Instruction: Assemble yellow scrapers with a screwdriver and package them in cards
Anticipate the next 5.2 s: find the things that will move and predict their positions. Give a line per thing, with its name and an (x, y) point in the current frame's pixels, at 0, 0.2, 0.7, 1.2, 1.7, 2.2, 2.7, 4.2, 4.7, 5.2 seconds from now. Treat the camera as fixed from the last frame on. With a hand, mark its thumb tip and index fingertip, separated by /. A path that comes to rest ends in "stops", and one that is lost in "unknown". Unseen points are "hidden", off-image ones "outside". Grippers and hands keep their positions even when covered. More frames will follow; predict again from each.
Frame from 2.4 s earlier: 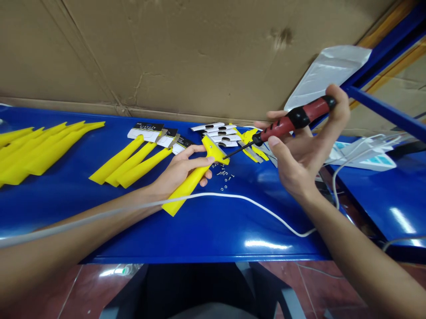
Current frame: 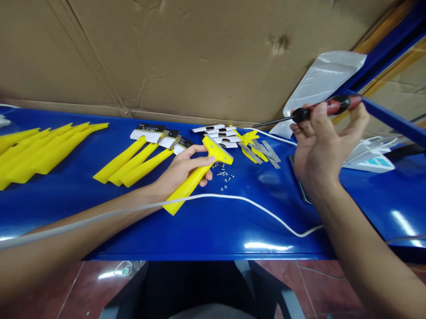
red and black screwdriver: (316, 111) (329, 106) (325, 107) (299, 118) (292, 124) (295, 129) (286, 129) (285, 138) stops
left hand: (217, 158)/(213, 152) (218, 159)/(213, 153) (220, 160)/(216, 154) (224, 166)/(218, 160) (223, 167)/(219, 162) (222, 166)/(217, 162) (220, 164)/(216, 160) stops
right hand: (316, 113)/(350, 102) (335, 108)/(368, 99) (320, 113)/(372, 96) (283, 128)/(337, 106) (271, 138)/(331, 107) (272, 149)/(348, 108) (265, 153)/(330, 100) (272, 151)/(325, 107) (265, 151)/(319, 108) (258, 158)/(328, 104)

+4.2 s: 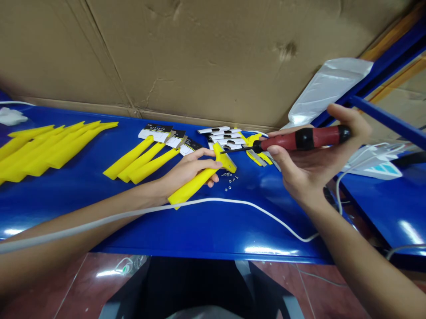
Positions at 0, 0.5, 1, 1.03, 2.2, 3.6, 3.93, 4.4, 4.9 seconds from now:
right hand: (279, 153)/(332, 111) (271, 153)/(326, 112) (264, 159)/(335, 109) (264, 159)/(331, 111) (260, 161)/(314, 119) (266, 159)/(332, 104) (258, 159)/(331, 104) (257, 163)/(334, 105) (263, 164)/(341, 103)

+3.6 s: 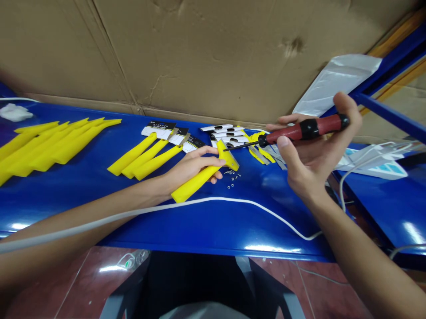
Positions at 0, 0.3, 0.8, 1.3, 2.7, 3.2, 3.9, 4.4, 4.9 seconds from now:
right hand: (270, 156)/(340, 100) (262, 156)/(338, 100) (261, 160)/(342, 101) (268, 160)/(349, 98) (262, 155)/(340, 99) (260, 160)/(347, 97) (265, 153)/(335, 102) (262, 163)/(339, 105) (268, 150)/(325, 103)

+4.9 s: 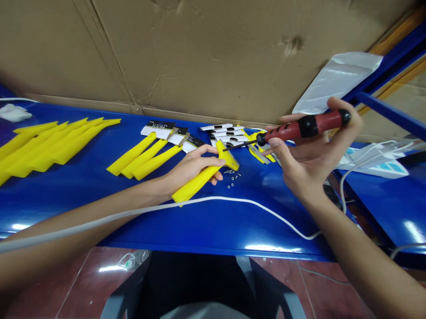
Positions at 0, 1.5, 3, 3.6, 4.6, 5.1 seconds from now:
red and black screwdriver: (294, 129) (292, 135) (296, 136) (297, 138) (292, 136) (294, 137)
right hand: (269, 149)/(325, 101) (269, 148)/(315, 123) (268, 148)/(320, 111) (265, 150)/(329, 121) (261, 152)/(309, 122) (264, 148)/(313, 119)

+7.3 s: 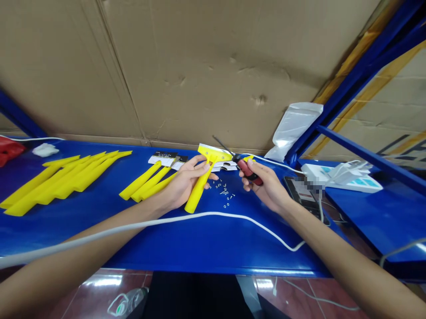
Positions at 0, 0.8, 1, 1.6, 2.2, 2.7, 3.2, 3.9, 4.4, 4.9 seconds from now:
red and black screwdriver: (242, 166) (252, 164) (255, 163) (261, 160) (253, 162) (254, 162) (261, 159) (273, 155) (277, 154) (278, 153)
yellow scraper: (203, 177) (211, 183) (214, 182) (208, 169) (208, 177) (210, 179) (219, 173) (229, 166) (232, 167) (233, 166)
left hand: (213, 167)/(208, 159) (222, 178)/(222, 168) (225, 180)/(222, 173) (209, 165)/(219, 168) (211, 167)/(227, 177) (212, 172)/(234, 188) (221, 177)/(222, 179) (210, 156)/(202, 155) (211, 150)/(203, 150) (213, 149)/(206, 150)
right hand: (246, 160)/(242, 168) (240, 171)/(254, 178) (241, 169)/(255, 177) (248, 161)/(257, 170) (241, 165)/(247, 171) (239, 168)/(244, 169) (246, 163)/(249, 163) (255, 154)/(261, 157) (259, 152)/(264, 156) (260, 151)/(265, 155)

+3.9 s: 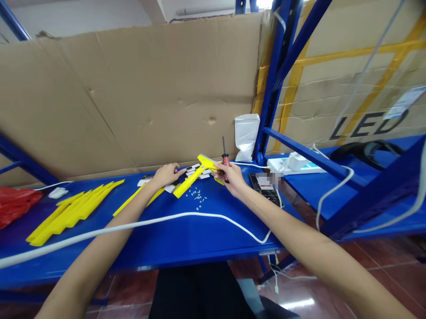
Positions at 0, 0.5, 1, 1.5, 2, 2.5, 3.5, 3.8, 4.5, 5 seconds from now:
red and black screwdriver: (226, 160) (228, 159) (229, 157) (230, 157) (230, 158) (225, 165) (221, 166) (222, 166) (222, 165) (235, 156)
yellow scraper: (195, 175) (197, 176) (198, 174) (200, 173) (199, 173) (194, 185) (195, 186) (195, 185) (196, 185) (208, 167)
black and white packaging card: (188, 169) (188, 169) (188, 165) (190, 166) (182, 163) (190, 172) (187, 170) (186, 170) (189, 173) (183, 168)
left hand: (187, 170)/(181, 171) (187, 166)/(182, 167) (188, 165)/(184, 166) (191, 169)/(189, 168) (176, 163)/(176, 160) (178, 176)/(176, 167) (182, 178)/(181, 170) (182, 179)/(180, 166) (186, 185)/(181, 169) (178, 179)/(172, 179)
right hand: (212, 162)/(219, 164) (213, 160)/(221, 162) (215, 159)/(221, 161) (217, 159)/(222, 160) (217, 159)/(221, 160) (214, 165)/(217, 166) (210, 168)/(215, 168) (211, 168)/(217, 167) (210, 168)/(217, 167) (224, 156)/(232, 157)

